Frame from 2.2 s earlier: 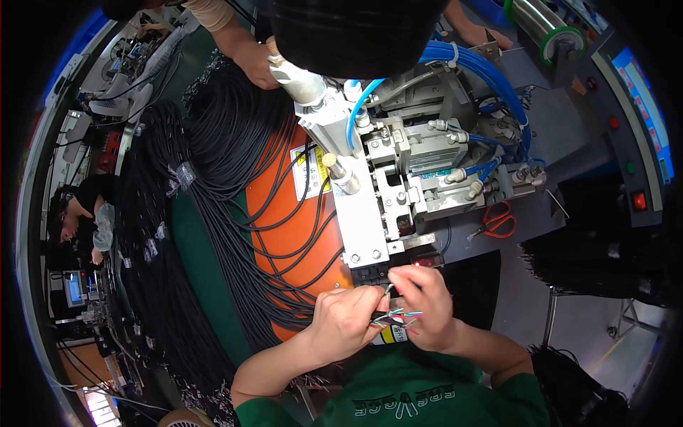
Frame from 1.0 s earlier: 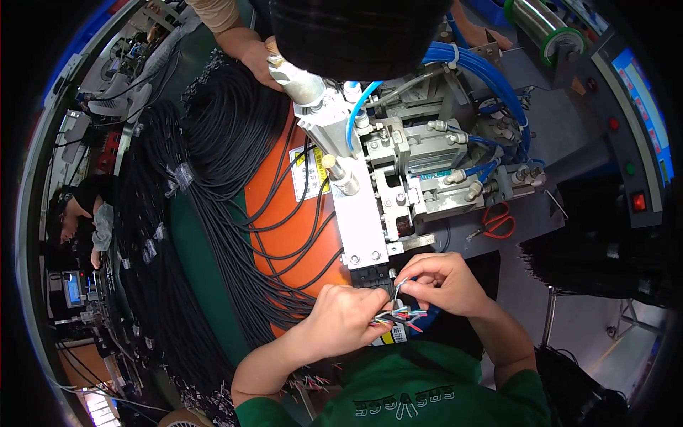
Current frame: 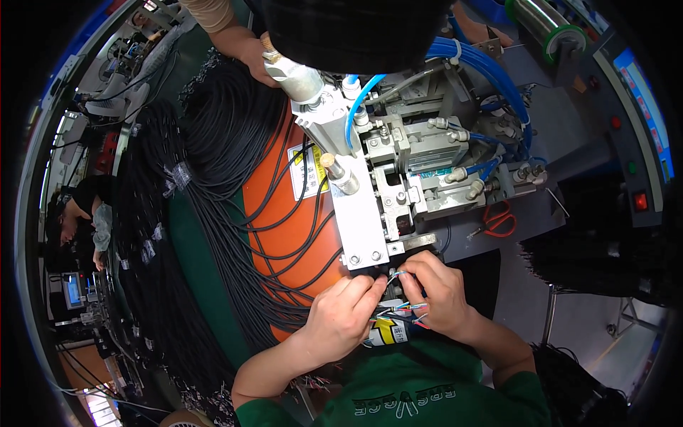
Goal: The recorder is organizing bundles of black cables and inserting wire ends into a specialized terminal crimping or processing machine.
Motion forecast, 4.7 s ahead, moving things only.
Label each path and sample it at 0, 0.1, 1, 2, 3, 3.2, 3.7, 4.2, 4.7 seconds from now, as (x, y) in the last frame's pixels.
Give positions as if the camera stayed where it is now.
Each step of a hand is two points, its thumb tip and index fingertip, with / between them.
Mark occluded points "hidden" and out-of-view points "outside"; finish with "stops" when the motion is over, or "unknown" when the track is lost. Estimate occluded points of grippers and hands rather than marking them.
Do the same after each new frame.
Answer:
bunch of black cables with colored wire ends: (386, 305) (386, 306) (393, 305) (363, 293) (383, 302) (384, 307) (384, 308) (374, 294) (373, 290)
left hand: (365, 312)/(385, 279) (366, 311)/(384, 279) (373, 303)/(388, 273) (339, 295)/(347, 275) (371, 310)/(380, 287) (376, 313)/(385, 288) (385, 313)/(384, 295) (376, 308)/(381, 302) (377, 301)/(380, 301)
right hand: (404, 277)/(405, 272) (403, 277)/(405, 271) (403, 275)/(406, 270) (393, 293)/(390, 276) (396, 290)/(385, 277) (404, 280)/(392, 278) (402, 295)/(392, 277) (402, 285)/(386, 280) (401, 282)/(387, 278)

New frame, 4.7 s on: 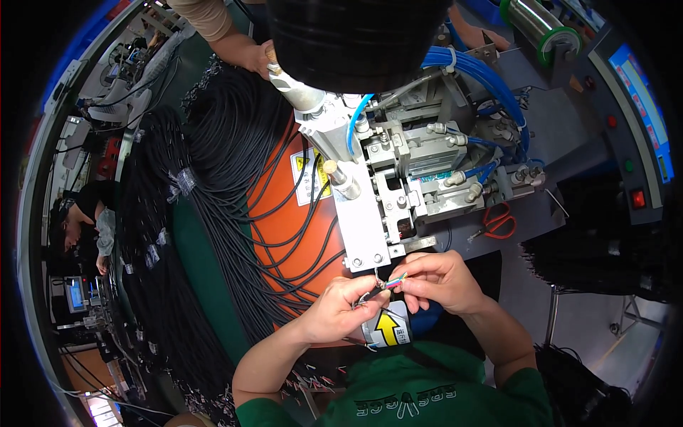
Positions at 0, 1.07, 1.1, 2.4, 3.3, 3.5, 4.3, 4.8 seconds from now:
bunch of black cables with colored wire ends: (376, 292) (393, 308) (393, 308) (396, 310) (383, 301) (383, 301) (386, 309) (373, 291)
left hand: (379, 303)/(382, 304) (370, 315)/(392, 281) (370, 315)/(392, 281) (379, 307)/(390, 278) (369, 311)/(381, 289) (375, 310)/(386, 288) (385, 311)/(383, 297) (383, 300)/(382, 307)
right hand: (403, 285)/(389, 281) (407, 282)/(410, 277) (407, 282)/(410, 276) (406, 275)/(406, 264) (407, 285)/(397, 277) (416, 278)/(402, 274) (407, 287)/(393, 278) (404, 289)/(394, 283)

